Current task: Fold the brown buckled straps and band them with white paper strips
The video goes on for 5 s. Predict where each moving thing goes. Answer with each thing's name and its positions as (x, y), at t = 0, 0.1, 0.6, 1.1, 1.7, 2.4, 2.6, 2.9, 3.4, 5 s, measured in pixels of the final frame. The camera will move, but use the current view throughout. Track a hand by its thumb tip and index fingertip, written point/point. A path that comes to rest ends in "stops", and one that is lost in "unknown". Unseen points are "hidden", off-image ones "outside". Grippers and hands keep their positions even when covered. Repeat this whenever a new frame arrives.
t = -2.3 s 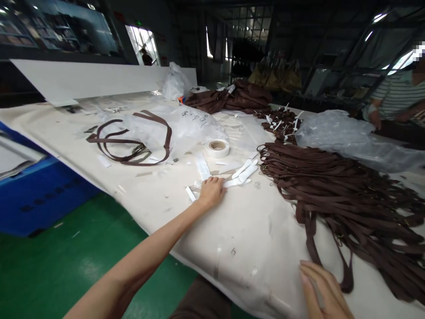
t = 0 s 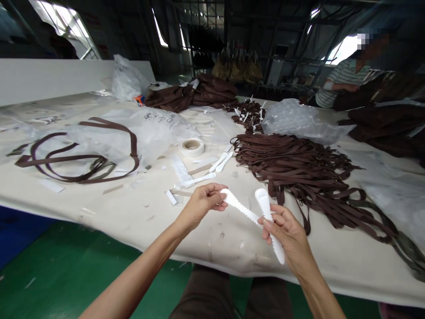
bunch of white paper strips: (268, 222) (273, 223) (262, 224) (233, 218) (226, 224) (237, 193) (257, 204) (248, 205) (239, 207) (251, 203)
left hand: (229, 195)/(227, 191) (233, 197)/(232, 193) (248, 202)/(249, 200) (228, 218)/(230, 216) (224, 215)/(231, 218) (227, 173)/(231, 176) (256, 174)/(266, 169) unknown
right hand: (266, 220)/(268, 211) (270, 220)/(269, 213) (259, 222)/(260, 227) (242, 222)/(238, 217) (239, 219)/(232, 220) (222, 203)/(239, 213) unknown

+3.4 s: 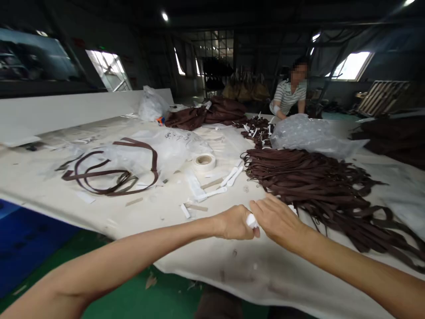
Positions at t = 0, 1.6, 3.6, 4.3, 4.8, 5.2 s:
bunch of white paper strips: (252, 222) (264, 217) (228, 270) (264, 245) (268, 166) (263, 171)
right hand: (264, 214)/(252, 210) (248, 215)/(254, 226) (246, 252)/(245, 254) (239, 258)/(242, 276) unknown

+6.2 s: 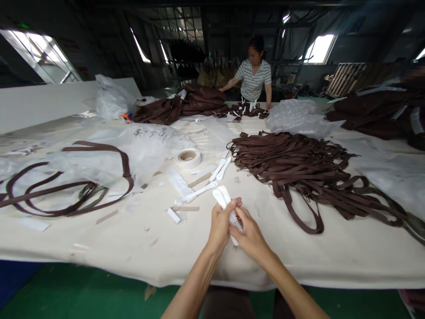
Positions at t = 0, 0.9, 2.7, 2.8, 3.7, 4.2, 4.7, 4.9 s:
bunch of white paper strips: (228, 211) (226, 224) hidden hidden (227, 226) (250, 233) (253, 233) (259, 228)
loose white paper strips: hidden hidden hidden hidden hidden hidden (277, 208) (293, 214)
pile of brown buckled straps: (296, 166) (296, 166) (288, 149) (286, 148) (291, 157) (295, 164) (295, 164) (287, 158)
left hand: (240, 202)/(240, 202) (234, 210)/(230, 211) unknown
right hand: (231, 220)/(229, 210) (231, 214)/(236, 220) (243, 160)/(242, 158) (242, 164)/(241, 163) unknown

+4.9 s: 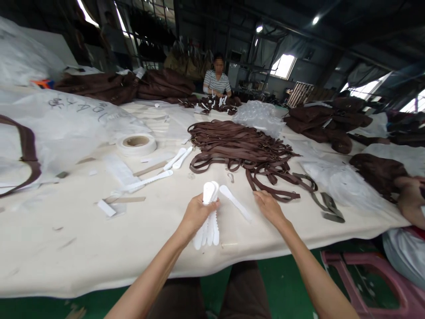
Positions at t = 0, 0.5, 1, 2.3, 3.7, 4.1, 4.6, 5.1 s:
bunch of white paper strips: (209, 215) (211, 212) (205, 235) (202, 249) (206, 226) (201, 228) (212, 230) (198, 224)
loose white paper strips: (234, 201) (234, 201) (234, 201) (234, 201) (234, 201) (234, 201) (234, 201) (249, 192)
left hand: (224, 200)/(218, 202) (224, 199)/(217, 202) (216, 219)/(210, 222) (213, 220)/(217, 220) (217, 211)/(213, 214) (213, 212)/(205, 218) (223, 215)/(216, 220) (217, 210)/(210, 215)
right hand: (259, 193)/(252, 194) (257, 192)/(256, 194) (216, 225)/(220, 236) (207, 236)/(207, 243) (221, 212)/(223, 224) (236, 204)/(235, 217) (234, 205)/(229, 209) (250, 190)/(247, 196)

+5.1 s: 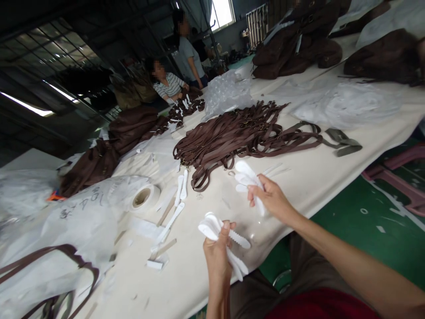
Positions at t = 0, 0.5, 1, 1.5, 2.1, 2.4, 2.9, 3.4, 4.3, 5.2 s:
bunch of white paper strips: (222, 241) (222, 239) (198, 254) (222, 243) (215, 243) (221, 232) (208, 243) (208, 243) (209, 243) (221, 239)
left hand: (230, 222)/(230, 225) (224, 218)/(224, 217) (200, 228)/(203, 228) (217, 221)/(223, 217) (211, 223)/(216, 223) (220, 222)/(226, 220) (206, 227)/(210, 228) (207, 228)/(210, 236) (216, 227)/(219, 238) (213, 220)/(216, 220)
right hand: (247, 188)/(249, 192) (249, 189)/(249, 173) (237, 209)/(244, 218) (221, 237)/(229, 241) (237, 211)/(244, 214) (220, 232)/(230, 231) (237, 204)/(245, 205) (229, 213)/(234, 212) (217, 230)/(224, 233) (255, 177)/(258, 171)

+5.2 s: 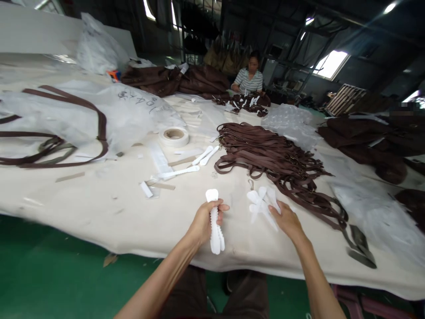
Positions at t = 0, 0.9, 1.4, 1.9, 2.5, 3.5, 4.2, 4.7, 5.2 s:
bunch of white paper strips: (214, 222) (214, 229) (210, 226) (206, 225) (203, 224) (212, 226) (206, 225) (219, 228) (211, 229)
loose white paper strips: (264, 203) (262, 212) stops
left hand: (222, 202)/(221, 204) (223, 216)/(225, 219) (218, 211)/(220, 213) (217, 211)/(217, 212) (213, 207)/(218, 210) (220, 213)/(223, 220) (221, 213)/(213, 226) (232, 218)/(225, 225) (225, 212)/(224, 216)
right hand: (272, 203)/(275, 200) (219, 226)/(220, 233) (243, 218)/(244, 219) (246, 217)/(248, 220) (247, 215)/(245, 221) (227, 220)/(227, 222) (228, 222)/(233, 224) (226, 230)/(223, 225) (263, 217)/(265, 211)

